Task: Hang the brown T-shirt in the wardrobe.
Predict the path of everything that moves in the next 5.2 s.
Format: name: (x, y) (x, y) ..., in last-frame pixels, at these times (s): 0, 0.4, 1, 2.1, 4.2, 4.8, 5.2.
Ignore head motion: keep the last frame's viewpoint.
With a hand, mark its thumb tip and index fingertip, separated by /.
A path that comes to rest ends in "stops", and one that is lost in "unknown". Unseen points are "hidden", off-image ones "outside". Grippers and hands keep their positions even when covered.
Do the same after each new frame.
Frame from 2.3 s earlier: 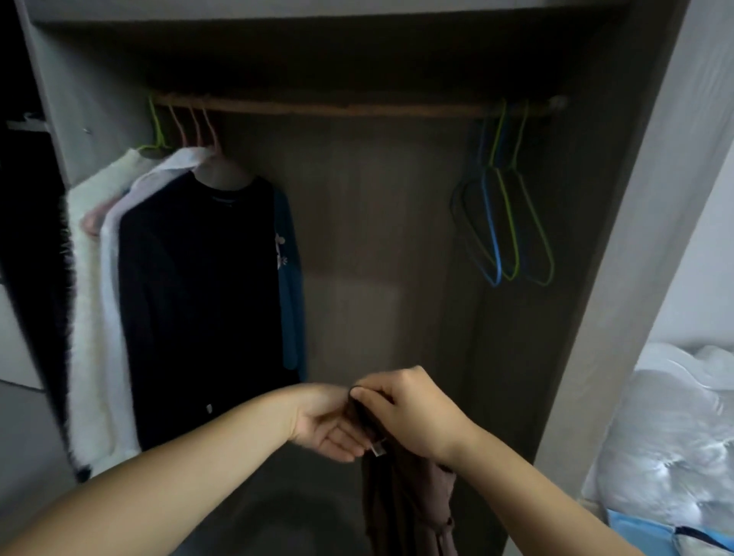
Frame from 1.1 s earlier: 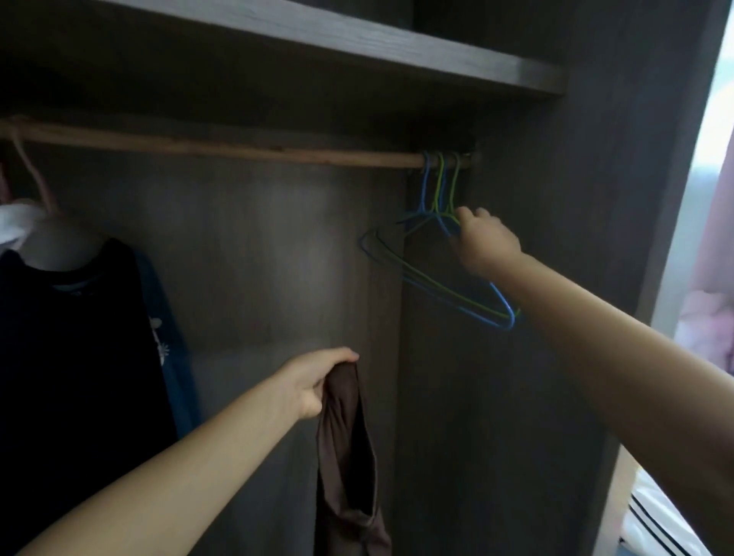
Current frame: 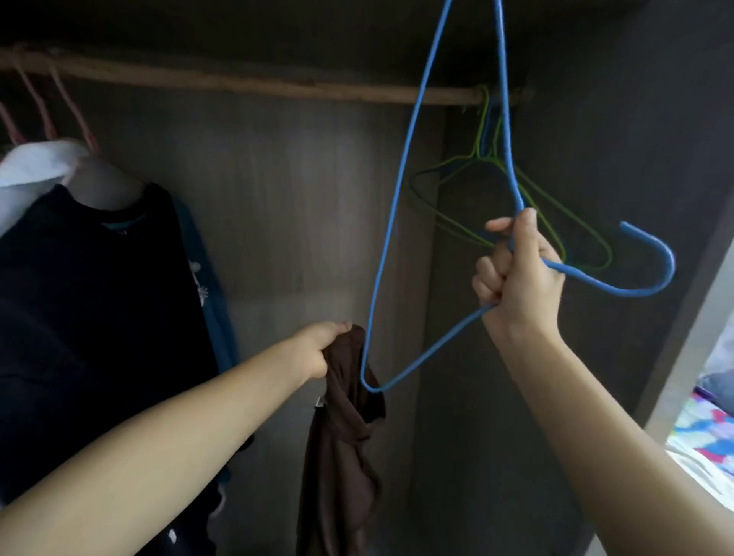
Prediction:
brown T-shirt: (342, 453) (376, 439) (410, 459) (404, 496) (91, 342) (104, 347) hidden
light blue hanger: (464, 229) (371, 306) (432, 380) (412, 368) (56, 134) hidden hidden
left hand: (350, 331)/(355, 339) (336, 294)/(342, 309) (300, 317)/(309, 321) (378, 323)/(382, 331) outside (362, 353)/(373, 322) outside
right hand: (521, 213)/(489, 234) (414, 298)/(405, 339) (440, 375)/(455, 415) (387, 368)/(388, 388) (24, 162)/(73, 130) (398, 357)/(400, 325) outside

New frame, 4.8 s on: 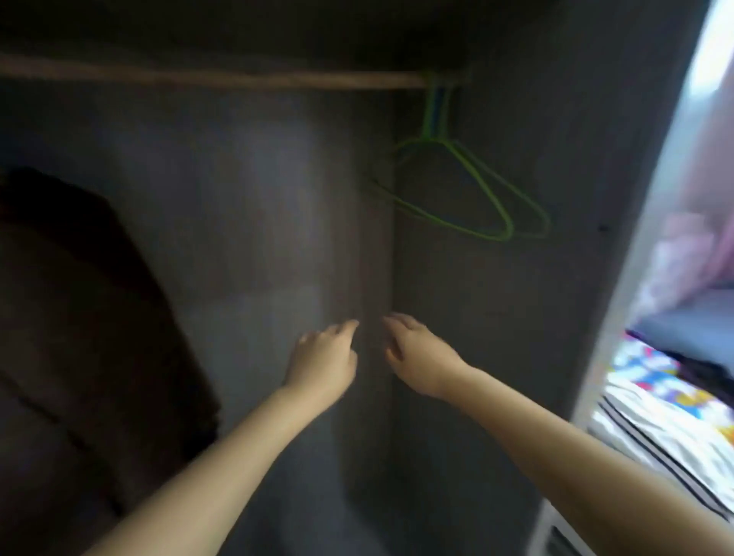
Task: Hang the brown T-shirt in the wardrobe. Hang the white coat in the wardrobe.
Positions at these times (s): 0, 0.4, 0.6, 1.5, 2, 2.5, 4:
white coat with navy stripes: (665, 447) (665, 447) (665, 447) (665, 447) (665, 447) (671, 457) outside
left hand: (351, 343)/(358, 313) (677, 534)/(696, 527) outside outside (653, 444)/(627, 444) (625, 428)/(617, 427) outside
right hand: (385, 343)/(384, 313) outside outside outside outside (632, 419)/(632, 420) outside

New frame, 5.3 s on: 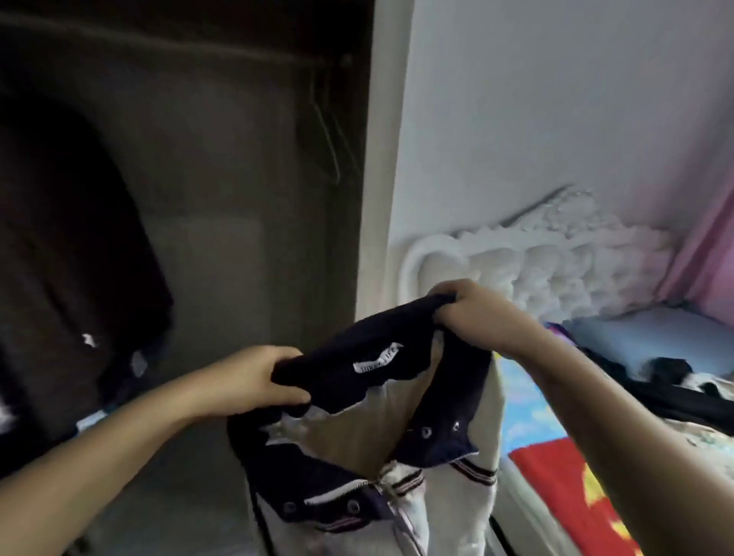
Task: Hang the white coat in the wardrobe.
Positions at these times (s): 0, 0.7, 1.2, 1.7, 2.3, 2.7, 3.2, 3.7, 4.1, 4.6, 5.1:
white coat with navy stripes: (373, 447) (183, 324) (167, 281) (161, 269) (155, 267) (180, 272) (147, 250) (156, 268) (195, 287) (171, 241) (69, 191)
green hanger: (321, 138) (321, 138) (312, 141) (269, 155) (155, 181) (158, 207) (159, 211) (128, 210) (194, 231) (153, 164) (23, 71)
left hand: (315, 395)/(319, 381) (125, 232)/(141, 220) (144, 219)/(160, 209) (154, 201)/(166, 191) (145, 181)/(151, 170) (143, 194)/(156, 183) (117, 149)/(138, 143) (139, 181)/(159, 179) (184, 189)/(203, 190) (155, 176)/(159, 203) (57, 97)/(60, 106)
right hand: (441, 317)/(428, 320) (256, 245)/(260, 255) (327, 128)/(331, 127) (279, 136)/(277, 143) (176, 173)/(170, 202) (172, 195)/(185, 227) (174, 207)/(201, 239) (137, 208)/(147, 220) (201, 233)/(210, 248) (168, 171)/(157, 163) (27, 70)/(32, 62)

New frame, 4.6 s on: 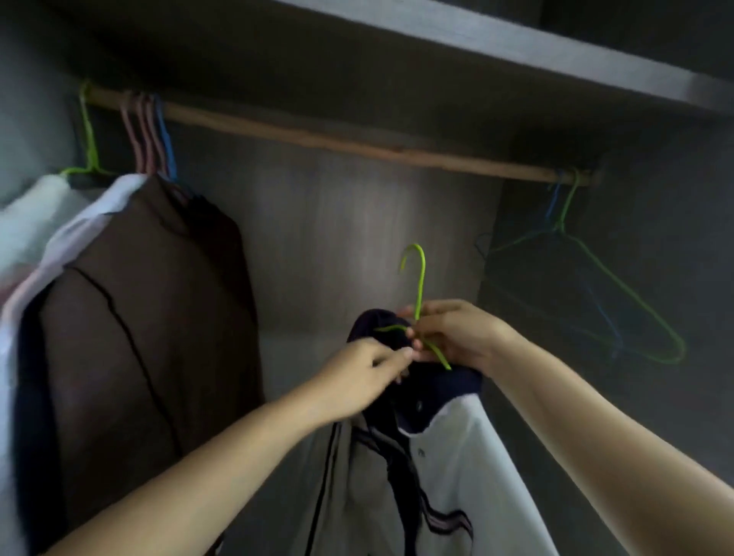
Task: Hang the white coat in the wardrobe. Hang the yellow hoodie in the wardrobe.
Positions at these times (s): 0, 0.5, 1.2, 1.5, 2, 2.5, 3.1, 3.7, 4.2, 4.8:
white coat with navy stripes: (419, 459) (292, 367) (233, 373) (209, 402) stops
green hanger: (415, 332) (260, 196) (207, 180) (205, 190) stops
left hand: (416, 351)/(397, 385) (289, 229)/(286, 238) (195, 222)/(196, 182) (297, 281)/(310, 251) outside unknown
right hand: (406, 331)/(394, 319) (247, 189)/(248, 177) (203, 186)/(223, 182) (338, 270)/(353, 239) outside unknown

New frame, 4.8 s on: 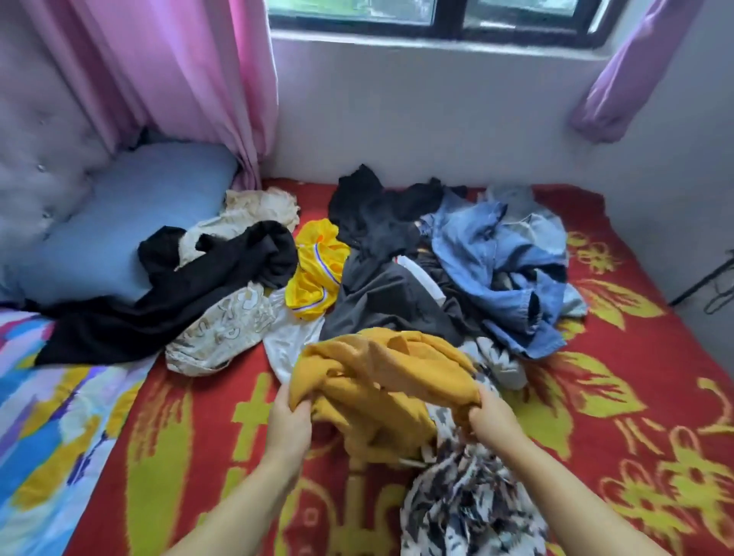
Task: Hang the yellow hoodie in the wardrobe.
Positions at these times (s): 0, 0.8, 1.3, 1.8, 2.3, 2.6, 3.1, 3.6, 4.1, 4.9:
yellow hoodie: (378, 384) (221, 463) hidden hidden hidden hidden hidden hidden hidden hidden
right hand: (476, 411)/(454, 394) (206, 352)/(179, 340) unknown

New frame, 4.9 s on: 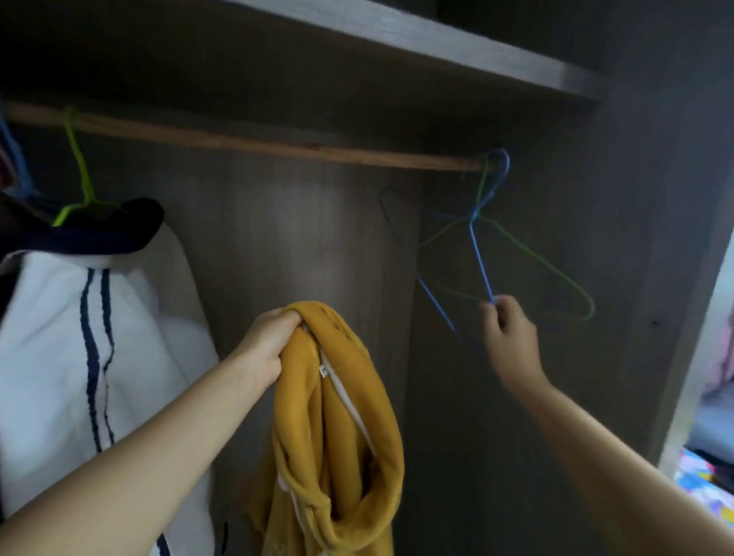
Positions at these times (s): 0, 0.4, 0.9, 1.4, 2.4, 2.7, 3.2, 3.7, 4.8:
yellow hoodie: (333, 436) (345, 476) (337, 479) (392, 515) (292, 356) (194, 347) (141, 381) (134, 379) hidden
dark blue hanger: (453, 264) (439, 305) (358, 399) (412, 446) (241, 228) (180, 194) (114, 214) (108, 214) hidden
left hand: (304, 321)/(316, 316) (329, 346)/(332, 350) (286, 317)/(298, 322) (287, 366)/(297, 368) (285, 244)/(284, 251) (215, 244)/(205, 246) (71, 276)/(80, 270) (283, 371)/(288, 339) unknown
right hand: (483, 304)/(481, 311) (497, 276)/(468, 272) (399, 403)/(377, 421) (419, 434)/(417, 471) (220, 230)/(231, 214) (163, 183)/(165, 172) (95, 216)/(124, 183) (336, 342)/(341, 312) unknown

